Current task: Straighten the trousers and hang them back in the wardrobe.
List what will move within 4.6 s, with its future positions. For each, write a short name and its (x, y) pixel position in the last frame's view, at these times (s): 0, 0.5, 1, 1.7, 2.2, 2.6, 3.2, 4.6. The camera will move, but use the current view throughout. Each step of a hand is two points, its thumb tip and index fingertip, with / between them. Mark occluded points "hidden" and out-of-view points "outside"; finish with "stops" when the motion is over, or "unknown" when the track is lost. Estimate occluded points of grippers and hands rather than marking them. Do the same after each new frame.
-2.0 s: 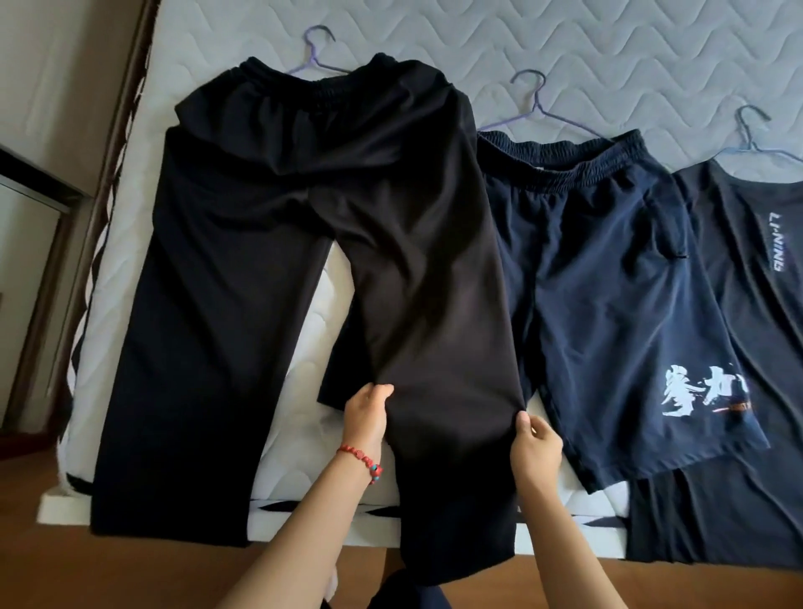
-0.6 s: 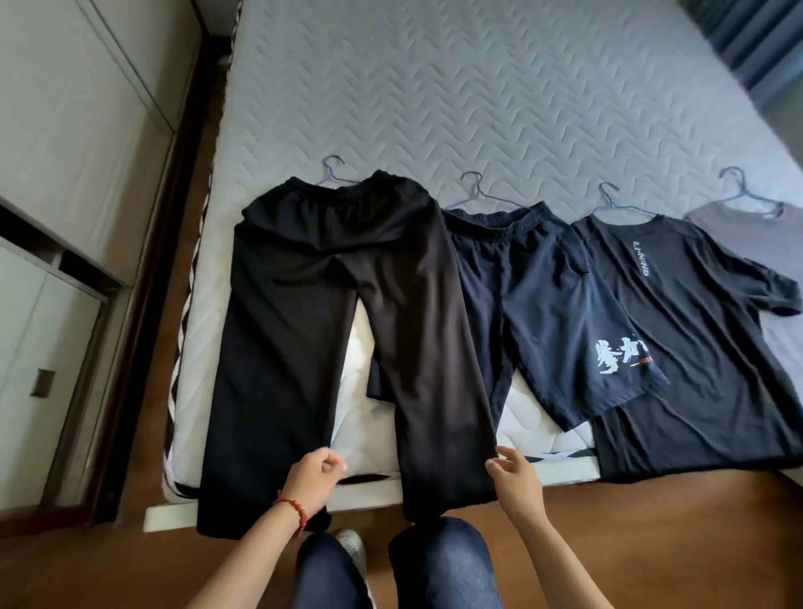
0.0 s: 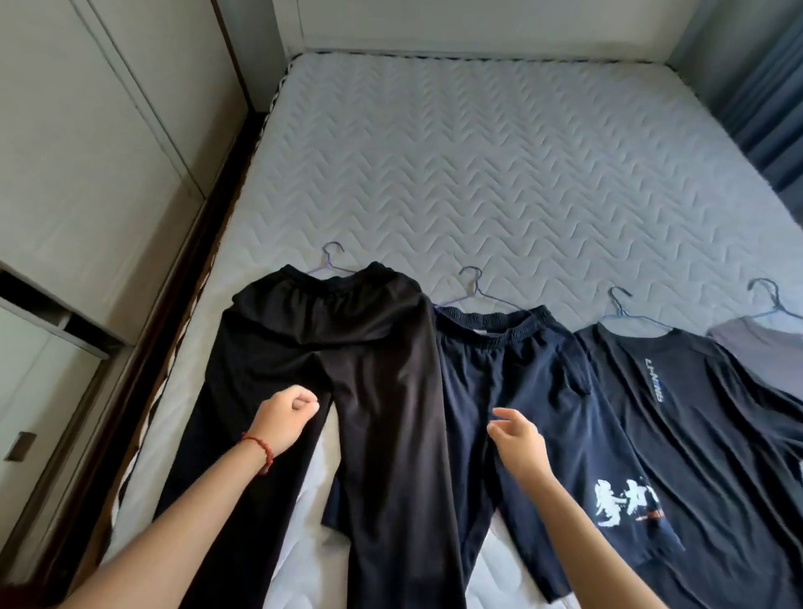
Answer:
black trousers on purple hanger: (333, 377) (333, 377) (342, 381) (336, 381) (338, 370) (276, 426) outside hidden
navy shorts on purple hanger: (527, 408) (527, 408) (507, 407) (509, 406) (521, 389) (494, 415) outside hidden
left hand: (315, 406)/(318, 404) (332, 314)/(330, 314) (329, 270)/(328, 263) (324, 261)/(319, 268) (314, 238)/(314, 250) (217, 292)/(219, 314) unknown
right hand: (494, 424)/(492, 408) (517, 336)/(518, 331) (504, 311)/(506, 305) (511, 303)/(514, 307) (526, 279)/(525, 283) (507, 303)/(518, 313) (167, 460)/(98, 533) unknown

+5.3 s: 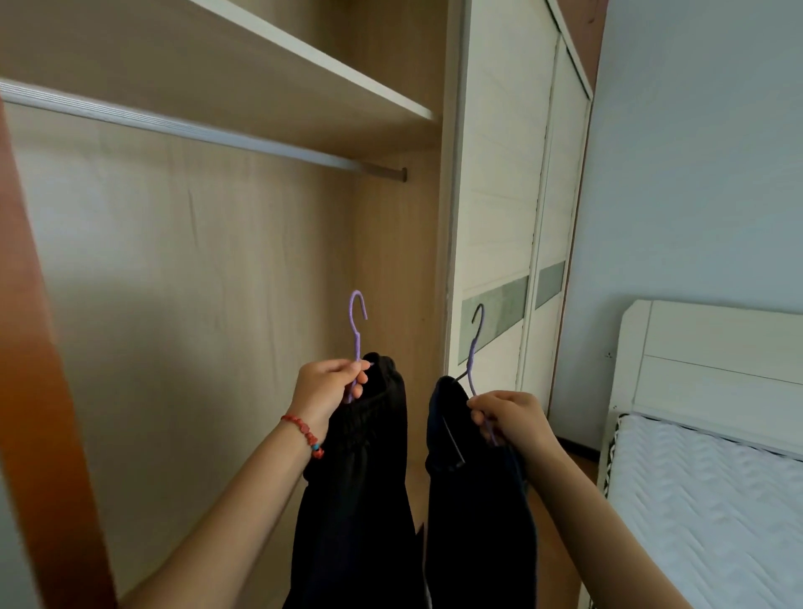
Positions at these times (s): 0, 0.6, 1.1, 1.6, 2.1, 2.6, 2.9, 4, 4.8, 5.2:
black trousers on purple hanger: (358, 515) (366, 401) (358, 339) (344, 286) (321, 260) (316, 276) (314, 275) (331, 284) (342, 300) (342, 300)
navy shorts on purple hanger: (481, 521) (451, 402) (420, 341) (396, 286) (368, 260) (373, 274) (374, 278) (383, 284) (408, 291) (408, 291)
left hand: (356, 364)/(371, 365) (366, 295)/(374, 296) (359, 244)/(364, 243) (351, 194)/(356, 192) (331, 174)/(337, 175) (327, 190)/(326, 191) (324, 189)/(327, 191) (324, 195)/(327, 199) (342, 435)/(342, 438) (322, 574)/(333, 583)
right hand: (469, 398)/(471, 418) (438, 320)/(441, 330) (410, 268)/(409, 275) (390, 217)/(390, 220) (368, 191)/(370, 194) (371, 209)/(373, 212) (381, 208)/(380, 211) (380, 212)/(375, 206) (400, 430)/(398, 435) (399, 511)/(395, 514)

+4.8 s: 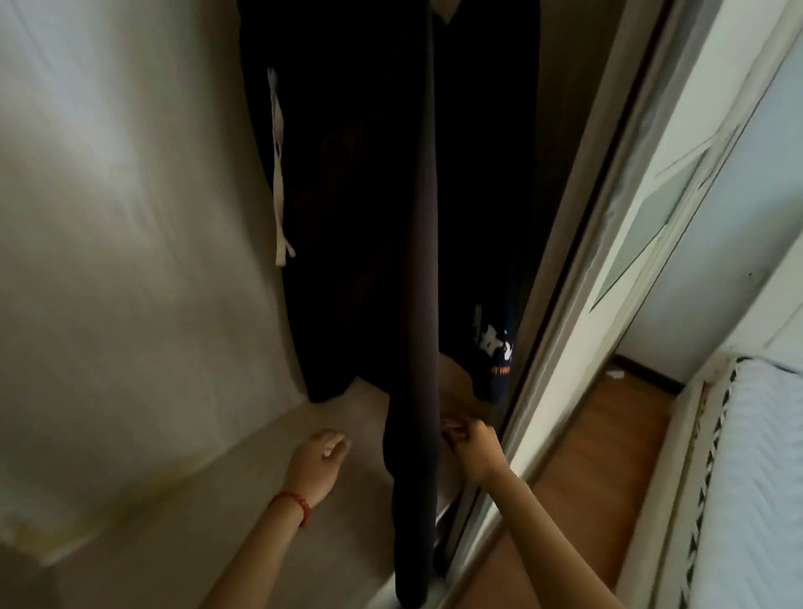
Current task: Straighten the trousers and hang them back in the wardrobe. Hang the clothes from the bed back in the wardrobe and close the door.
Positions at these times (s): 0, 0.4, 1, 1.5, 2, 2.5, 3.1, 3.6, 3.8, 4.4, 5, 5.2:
left hand: (346, 442)/(348, 440) outside outside unknown
right hand: (446, 435)/(441, 438) (432, 547)/(426, 539) outside outside unknown

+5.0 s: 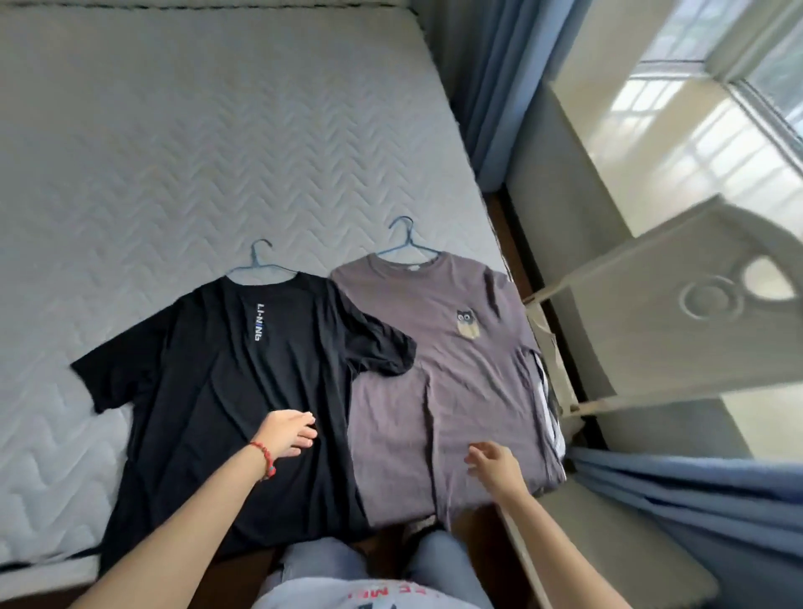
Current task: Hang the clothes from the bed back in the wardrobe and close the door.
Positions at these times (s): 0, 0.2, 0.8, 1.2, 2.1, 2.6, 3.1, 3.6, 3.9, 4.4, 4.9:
black Li-Ning T-shirt on blue hanger: (238, 402) (238, 402) (238, 402) (238, 402) (276, 384) (263, 377) (177, 444) outside outside hidden hidden
mauve T-shirt on blue hanger: (439, 383) (439, 383) (439, 383) (439, 334) (434, 335) (418, 317) (348, 308) outside outside hidden hidden
left hand: (312, 415)/(316, 424) (309, 378)/(314, 384) (320, 302)/(310, 295) (285, 284)/(273, 280) (250, 269)/(249, 268) (206, 256)/(209, 261) outside unknown
right hand: (470, 453)/(464, 453) (477, 382)/(470, 385) (436, 259)/(435, 256) (437, 253)/(437, 247) (434, 258)/(434, 259) (393, 239)/(391, 245) (264, 248)/(270, 253) outside unknown

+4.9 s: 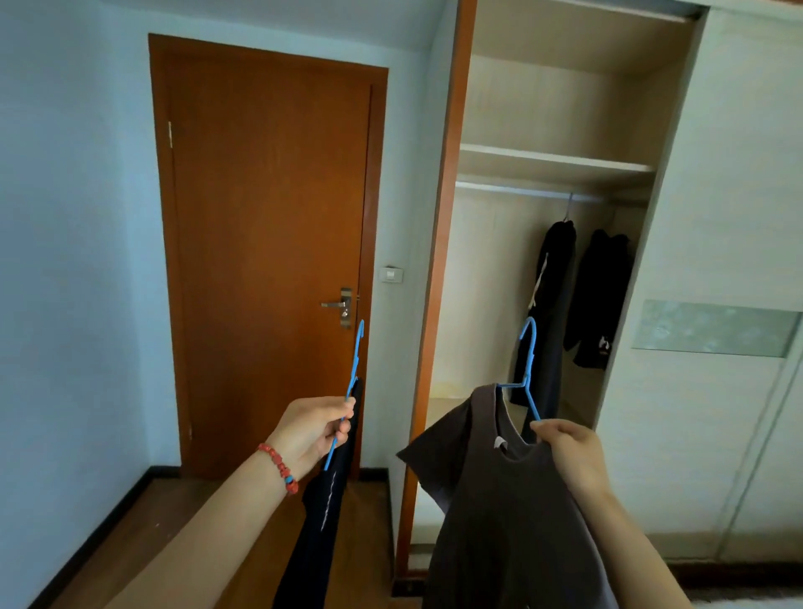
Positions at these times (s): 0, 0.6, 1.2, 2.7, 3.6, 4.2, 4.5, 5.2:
black trousers on purple hanger: (550, 308) (550, 308) (550, 308) (550, 308) (550, 308) (550, 308) (550, 308) (548, 275)
black Li-Ning T-shirt on blue hanger: (316, 534) (409, 360) (465, 323) (494, 269) (475, 245) (466, 250) (483, 241) (483, 241)
mauve T-shirt on blue hanger: (514, 534) (504, 422) (533, 362) (539, 272) (516, 252) (505, 257) (511, 260) (514, 266)
left hand: (355, 404)/(359, 405) (431, 325)/(433, 326) (482, 287)/(484, 289) (498, 229)/(500, 233) (475, 200)/(478, 204) (466, 205)/(465, 211) (506, 202)/(499, 203) (513, 220)/(512, 223)
right hand: (536, 422)/(525, 429) (514, 354)/(506, 358) (535, 306)/(534, 315) (539, 233)/(537, 233) (514, 212)/(515, 213) (511, 216)/(510, 224) (548, 207)/(550, 207) (566, 232)/(565, 232)

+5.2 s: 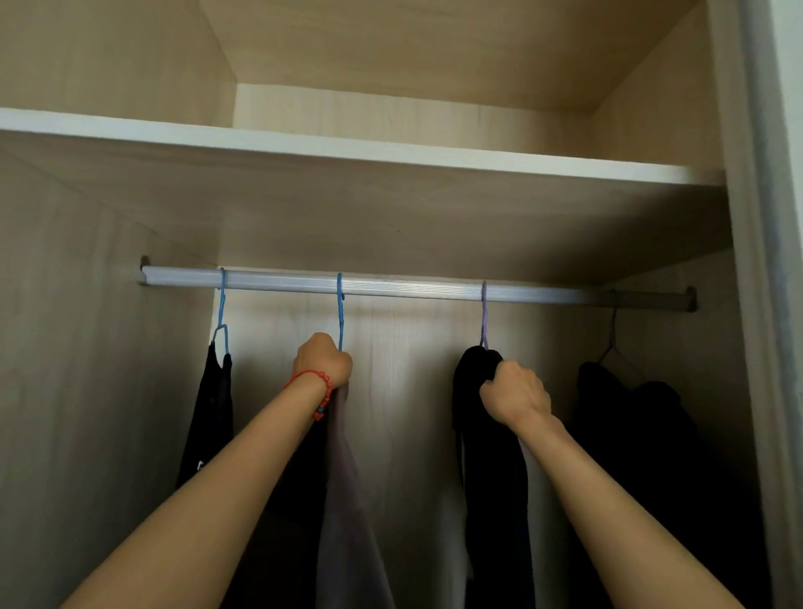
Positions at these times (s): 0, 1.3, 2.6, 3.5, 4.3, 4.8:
black trousers on purple hanger: (494, 483) (485, 503) (483, 503) (486, 519) (487, 559) (487, 559)
black Li-Ning T-shirt on blue hanger: (207, 433) (207, 433) (181, 539) (131, 521) stops
mauve T-shirt on blue hanger: (333, 515) (298, 515) (342, 517) (354, 553) (356, 573) (347, 569)
cream sliding wardrobe door: (784, 201) (784, 201) (784, 201) (784, 201) (784, 201) outside
left hand: (339, 356)/(339, 365) (325, 361)/(330, 378) (183, 373)/(180, 369) (383, 355)/(370, 373) (372, 398)/(371, 409) (360, 391)/(357, 402)
right hand: (494, 383)/(496, 382) (498, 383)/(507, 404) (497, 386)/(506, 406) (497, 393)/(511, 415) (632, 326)/(629, 294) (774, 367)/outside

